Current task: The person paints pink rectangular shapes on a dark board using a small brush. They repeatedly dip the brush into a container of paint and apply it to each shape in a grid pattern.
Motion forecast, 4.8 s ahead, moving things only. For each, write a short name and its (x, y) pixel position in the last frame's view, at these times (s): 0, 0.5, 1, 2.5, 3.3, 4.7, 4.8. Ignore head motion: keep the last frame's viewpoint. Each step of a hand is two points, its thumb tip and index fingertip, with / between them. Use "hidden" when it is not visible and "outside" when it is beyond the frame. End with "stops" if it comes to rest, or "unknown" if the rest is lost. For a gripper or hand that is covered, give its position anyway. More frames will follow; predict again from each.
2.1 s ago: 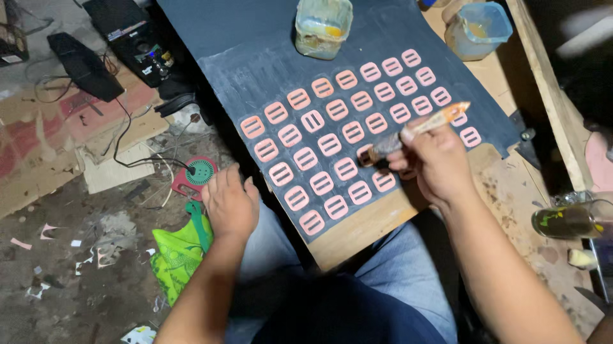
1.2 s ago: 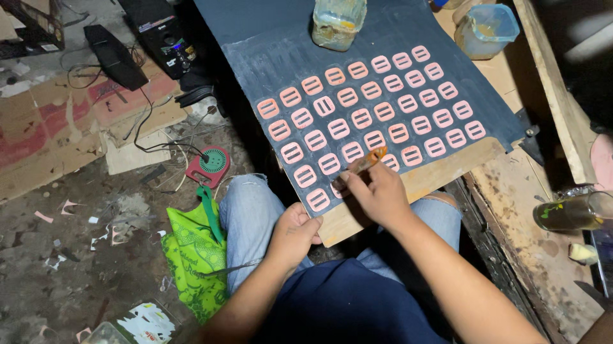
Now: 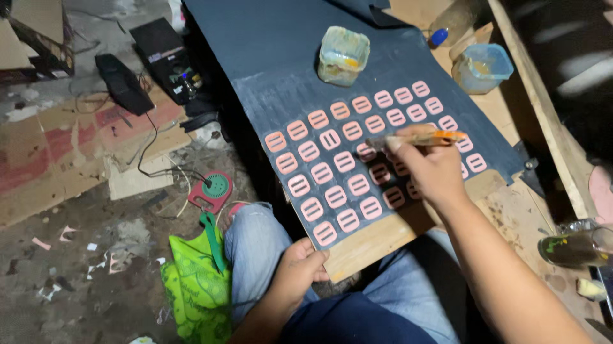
small paintbrush with orange-tipped handle: (414, 140) (345, 40) (395, 23) (364, 249) (354, 176) (380, 203) (375, 206)
right hand: (395, 143)/(394, 140) (331, 49)/(334, 43) (376, 21)/(377, 18) (351, 245)/(364, 248) (342, 183)/(354, 180) (370, 212)/(372, 204) (365, 214)/(368, 206)

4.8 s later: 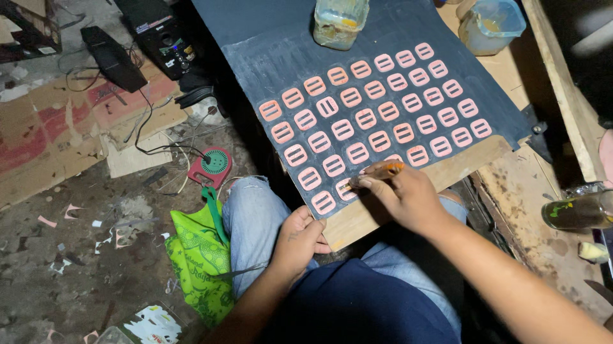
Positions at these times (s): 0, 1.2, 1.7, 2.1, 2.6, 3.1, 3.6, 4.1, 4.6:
small paintbrush with orange-tipped handle: (374, 175) (385, 152) (357, 153) (343, 120) (328, 150) (373, 142) (365, 181) (331, 170) (343, 113)
right hand: (364, 183)/(367, 175) (371, 154)/(370, 155) (342, 162)/(344, 162) (329, 131)/(343, 130) (318, 162)/(327, 158) (359, 149)/(364, 149) (345, 175)/(363, 184) (323, 178)/(329, 166) (326, 122)/(343, 126)

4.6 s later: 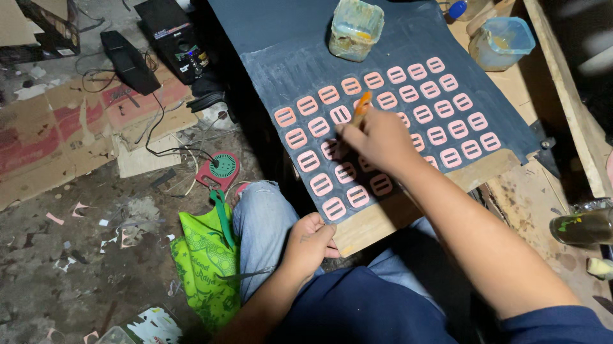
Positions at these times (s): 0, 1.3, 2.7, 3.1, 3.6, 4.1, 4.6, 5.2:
small paintbrush with orange-tipped handle: (354, 122) (368, 149) (378, 141) (373, 134) (347, 145) (356, 148) (400, 182) (398, 169)
right hand: (338, 130)/(354, 135) (358, 144)/(358, 157) (361, 141)/(375, 153) (354, 135)/(373, 148) (336, 151)/(346, 154) (338, 151)/(351, 159) (381, 186)/(384, 190) (381, 166)/(389, 175)

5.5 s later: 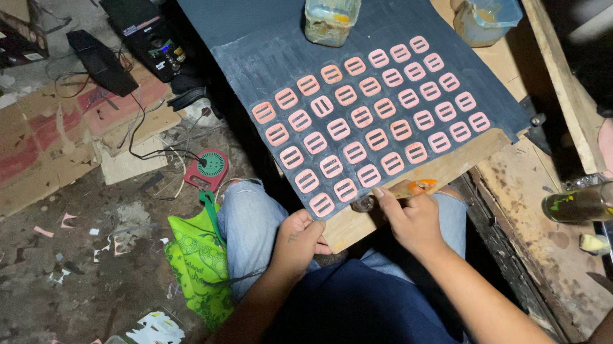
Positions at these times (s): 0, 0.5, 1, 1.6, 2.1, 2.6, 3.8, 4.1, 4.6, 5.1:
small paintbrush with orange-tipped handle: (395, 193) (394, 195) (368, 167) (371, 165) (387, 162) (364, 205) (377, 188) (357, 178) (374, 163) outside
left hand: (323, 222)/(330, 218) (322, 222)/(331, 218) (322, 223)/(329, 220) (322, 223)/(331, 220) (322, 223)/(331, 220) (323, 223)/(329, 219) (324, 222)/(328, 217) (323, 224)/(327, 214) (321, 230)/(311, 207) (254, 178)/(236, 163)
right hand: (379, 193)/(381, 200) (374, 195)/(378, 193) (352, 171)/(359, 171) (352, 171)/(357, 171) (370, 170)/(369, 166) (360, 212)/(351, 201) (363, 196)/(358, 187) (346, 183)/(340, 173) (359, 168)/(357, 162) outside

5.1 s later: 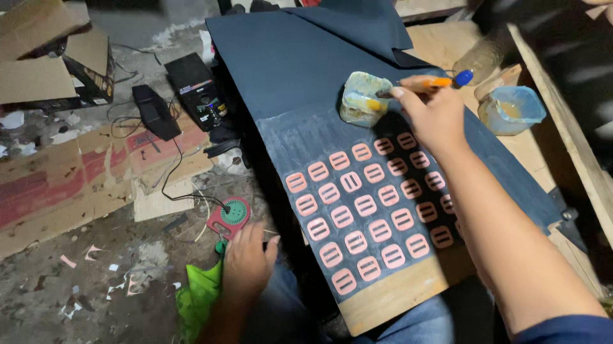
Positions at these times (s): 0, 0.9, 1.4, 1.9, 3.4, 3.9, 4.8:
small paintbrush with orange-tipped handle: (415, 87) (407, 113) (363, 195) (373, 183) (367, 201) (362, 200) (393, 208)
left hand: (276, 238)/(261, 221) (285, 229)/(270, 203) (293, 231)/(289, 205) (292, 230)/(291, 205) (287, 232)/(291, 204) stops
right hand: (398, 93)/(403, 89) (396, 111)/(391, 123) (349, 202)/(355, 201) (358, 193)/(366, 192) (358, 211)/(366, 204) (348, 214)/(357, 208) (376, 213)/(377, 216)

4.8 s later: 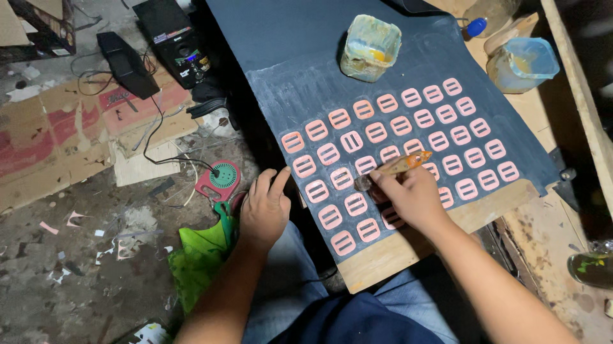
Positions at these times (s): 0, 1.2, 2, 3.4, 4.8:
small paintbrush with orange-tipped handle: (393, 169) (362, 213) (375, 162) (432, 11) (342, 110)
right hand: (375, 174)/(376, 177) (364, 221)/(352, 215) (359, 172)/(360, 168) (416, 11)/(418, 8) (334, 121)/(344, 121)

